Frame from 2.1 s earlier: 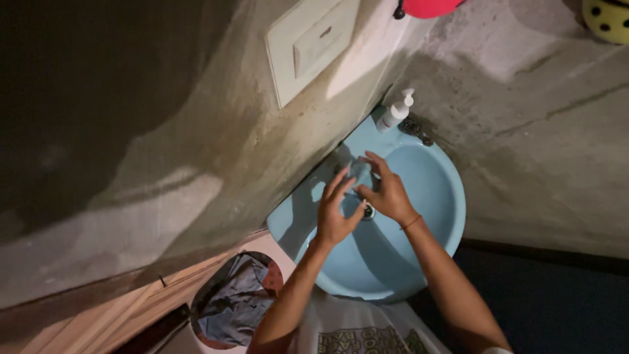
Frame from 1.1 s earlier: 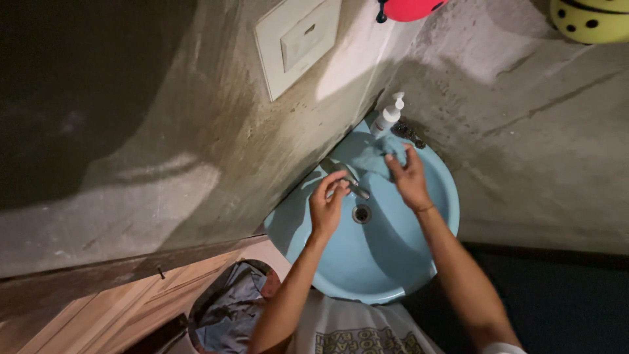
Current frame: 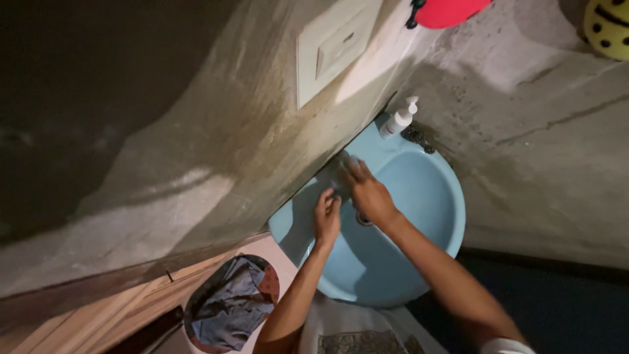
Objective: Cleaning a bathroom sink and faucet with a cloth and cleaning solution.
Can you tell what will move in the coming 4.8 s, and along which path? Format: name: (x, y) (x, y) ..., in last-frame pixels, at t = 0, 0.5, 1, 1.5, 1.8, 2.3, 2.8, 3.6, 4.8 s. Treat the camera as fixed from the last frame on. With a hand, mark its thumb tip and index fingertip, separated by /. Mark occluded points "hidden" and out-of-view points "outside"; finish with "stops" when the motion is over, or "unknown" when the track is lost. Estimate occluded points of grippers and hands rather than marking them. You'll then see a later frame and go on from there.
small light blue cloth: (343, 169) (371, 182) (371, 190) (345, 210) (401, 200) (363, 207) (352, 200) (335, 166) (340, 169)
left hand: (337, 198)/(334, 190) (336, 198)/(332, 184) (349, 199)/(343, 179) (336, 196)/(339, 183) (336, 203)/(337, 189) (346, 200)/(352, 189) (334, 196)/(343, 189) (326, 198)/(325, 191) (320, 200)/(320, 188)
right hand: (357, 190)/(346, 166) (370, 180)/(364, 169) (376, 200)/(364, 178) (360, 209)/(344, 191) (408, 210)/(395, 187) (380, 211)/(363, 188) (373, 211)/(354, 192) (332, 194)/(334, 183) (342, 195)/(339, 180)

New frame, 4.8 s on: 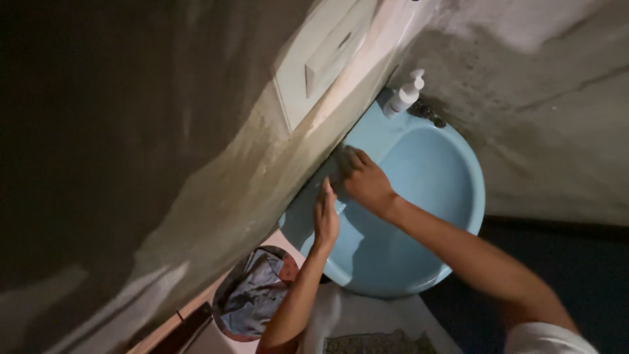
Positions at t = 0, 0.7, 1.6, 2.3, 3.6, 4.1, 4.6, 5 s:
small light blue cloth: (345, 157) (350, 156) (378, 167) (362, 167) (421, 171) (360, 170) (365, 164) (369, 168)
left hand: (327, 191)/(327, 177) (347, 176)/(349, 164) (358, 179)/(347, 162) (336, 185)/(338, 171) (342, 194)/(349, 178) (349, 190)/(352, 175) (350, 185)/(348, 170) (350, 190)/(346, 172)
right hand: (349, 185)/(346, 169) (357, 169)/(351, 156) (386, 177)/(373, 159) (384, 199)/(358, 186) (440, 168)/(418, 159) (363, 189)/(359, 161) (380, 188)/(365, 162) (382, 196)/(375, 171)

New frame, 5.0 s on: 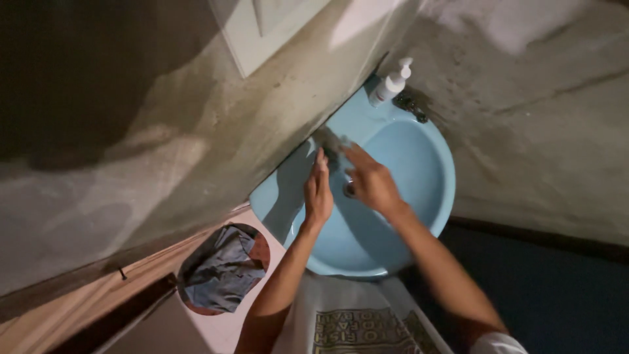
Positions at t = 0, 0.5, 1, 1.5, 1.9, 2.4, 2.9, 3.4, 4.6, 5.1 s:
small light blue cloth: (342, 145) (337, 150) (342, 157) (399, 153) (394, 152) (366, 142) (353, 153) (353, 151) (345, 147) (352, 140)
left hand: (322, 167)/(320, 149) (327, 161)/(326, 149) (332, 167)/(329, 146) (354, 164)/(346, 139) (358, 162)/(345, 134) (360, 161)/(340, 133) (346, 170)/(336, 127) (359, 185)/(337, 129) (355, 176)/(337, 134) (352, 170)/(334, 138)
right hand: (353, 174)/(348, 148) (337, 152)/(332, 138) (349, 174)/(344, 145) (399, 161)/(399, 142) (393, 157)/(392, 141) (367, 142)/(366, 129) (355, 163)/(355, 145) (360, 142)/(349, 146) (353, 159)/(348, 140) (360, 152)/(356, 139)

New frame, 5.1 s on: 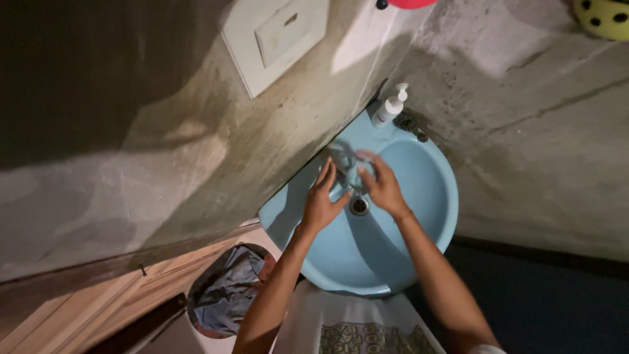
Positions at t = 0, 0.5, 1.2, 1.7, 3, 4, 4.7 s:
small light blue cloth: (350, 163) (369, 164) (342, 166) (351, 163) (355, 183) (354, 176) (358, 187)
left hand: (350, 192)/(332, 161) (350, 193)/(333, 161) (353, 199)/(341, 166) (356, 203)/(338, 166) (364, 217)/(352, 180) (363, 216)/(347, 176) (360, 216)/(347, 177)
right hand: (357, 175)/(354, 163) (368, 170)/(369, 154) (336, 180)/(347, 144) (357, 173)/(354, 156) (360, 199)/(354, 166) (353, 183)/(352, 159) (355, 192)/(356, 169)

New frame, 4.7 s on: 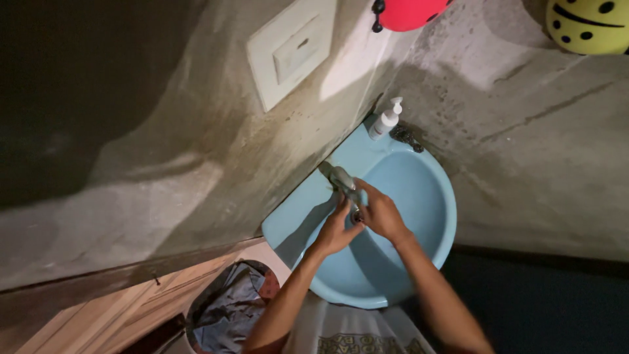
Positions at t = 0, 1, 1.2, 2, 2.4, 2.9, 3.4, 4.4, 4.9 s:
small light blue cloth: (361, 198) (363, 204) (356, 186) (356, 189) (358, 192) (374, 182) (333, 206) (324, 208) (308, 217)
left hand: (364, 226)/(349, 188) (365, 225)/(351, 190) (365, 226)/(349, 190) (367, 228)/(352, 191) (367, 231)/(350, 191) (364, 231)/(352, 203) (354, 280)/(354, 266) (304, 283)/(299, 271) (300, 282)/(286, 268)
right hand: (358, 203)/(358, 180) (368, 213)/(361, 184) (352, 194)/(352, 173) (353, 197)/(352, 174) (357, 199)/(355, 175) (380, 194)/(376, 170) (345, 222)/(331, 210) (332, 240)/(317, 217) (312, 235)/(310, 219)

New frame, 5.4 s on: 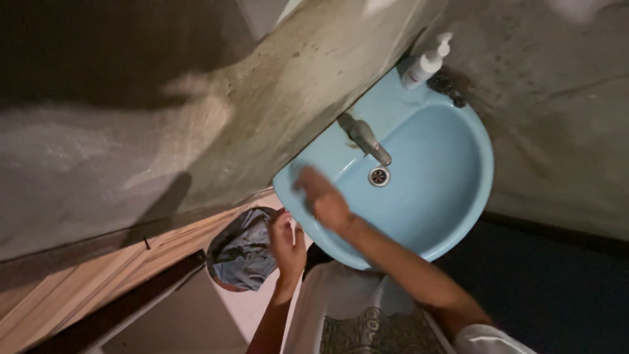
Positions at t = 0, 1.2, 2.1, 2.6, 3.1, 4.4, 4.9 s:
small light blue cloth: (298, 175) (382, 108) (366, 98) (394, 80) hidden hidden hidden
white pump bottle: (427, 64) (427, 64) (427, 64) (427, 64) (427, 40) (389, 61) (404, 50)
left hand: (300, 226)/(290, 214) (391, 176)/(389, 147) (385, 173)/(389, 143) (399, 165)/(399, 144) (464, 35)/outside (426, 35)/(420, 24) (441, 24)/(433, 15)
right hand: (318, 192)/(310, 174) (401, 131)/(385, 112) (392, 123)/(368, 108) (406, 111)/(393, 88) (418, 115)/(409, 97) (406, 71)/(410, 45) (398, 113)/(391, 99)

